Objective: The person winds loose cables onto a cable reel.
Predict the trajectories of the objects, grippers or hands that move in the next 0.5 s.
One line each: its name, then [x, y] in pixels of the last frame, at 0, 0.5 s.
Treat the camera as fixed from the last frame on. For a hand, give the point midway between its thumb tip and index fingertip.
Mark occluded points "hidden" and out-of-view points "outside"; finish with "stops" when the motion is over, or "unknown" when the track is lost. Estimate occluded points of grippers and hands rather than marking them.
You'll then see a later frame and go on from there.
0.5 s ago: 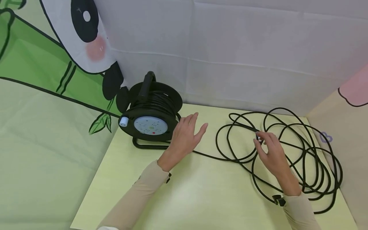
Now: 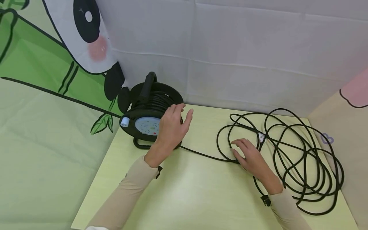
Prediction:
left hand: [184, 110] [167, 96]
right hand: [227, 148] [221, 157]

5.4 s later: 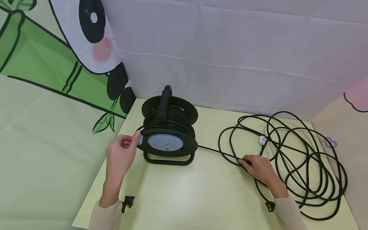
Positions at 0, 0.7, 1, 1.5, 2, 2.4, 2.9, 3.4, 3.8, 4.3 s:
left hand: [133, 138] [139, 139] [140, 137] [148, 135] [153, 139] [159, 139] [172, 140] [184, 143] [193, 153] [183, 162]
right hand: [235, 163] [239, 165] [242, 166] [241, 168] [239, 167] [237, 167] [233, 166] [231, 164] [231, 163] [227, 160]

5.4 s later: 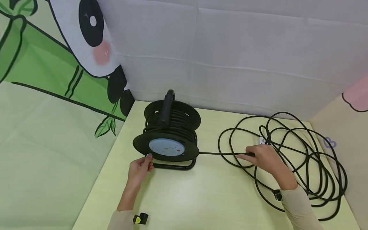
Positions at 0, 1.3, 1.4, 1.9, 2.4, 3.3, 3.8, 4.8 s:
left hand: [148, 157] [144, 141] [148, 142] [161, 146] [177, 146] [191, 161] [177, 164] [145, 155]
right hand: [239, 159] [254, 147] [253, 149] [242, 155] [234, 155] [232, 153] [241, 154] [250, 154]

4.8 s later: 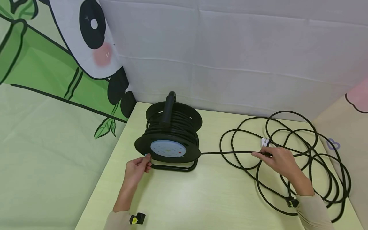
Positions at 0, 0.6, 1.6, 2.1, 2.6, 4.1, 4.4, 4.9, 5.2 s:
left hand: [146, 157] [138, 149] [162, 145] [178, 149] [189, 152] [179, 167] [166, 166] [149, 161] [143, 156]
right hand: [251, 156] [251, 158] [236, 165] [225, 165] [223, 165] [236, 157] [242, 154] [248, 155] [248, 155]

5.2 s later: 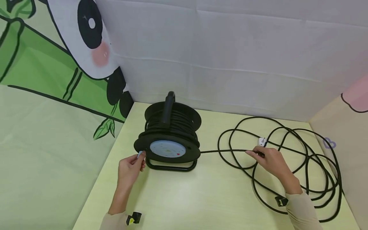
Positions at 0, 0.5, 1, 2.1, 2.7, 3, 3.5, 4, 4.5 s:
left hand: [141, 156] [139, 146] [149, 144] [176, 148] [190, 153] [195, 159] [192, 163] [180, 166] [170, 165]
right hand: [245, 155] [251, 155] [251, 158] [242, 161] [238, 161] [237, 161] [233, 159] [234, 160] [239, 161]

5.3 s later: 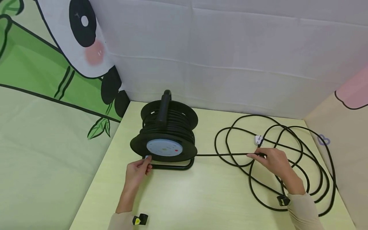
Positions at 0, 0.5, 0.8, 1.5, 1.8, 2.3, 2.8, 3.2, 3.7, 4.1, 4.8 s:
long black cable with white plug: [289, 158] [288, 158] [289, 158] [289, 158] [288, 158] [288, 158] [287, 157] [287, 158] [287, 159] [286, 160] [282, 164]
left hand: [147, 159] [135, 152] [134, 148] [143, 143] [150, 143] [160, 144] [175, 147] [183, 150] [192, 156] [185, 162] [163, 166]
right hand: [246, 157] [244, 156] [248, 154] [248, 156] [246, 157] [241, 157] [234, 156] [232, 154] [255, 147] [261, 150] [259, 156]

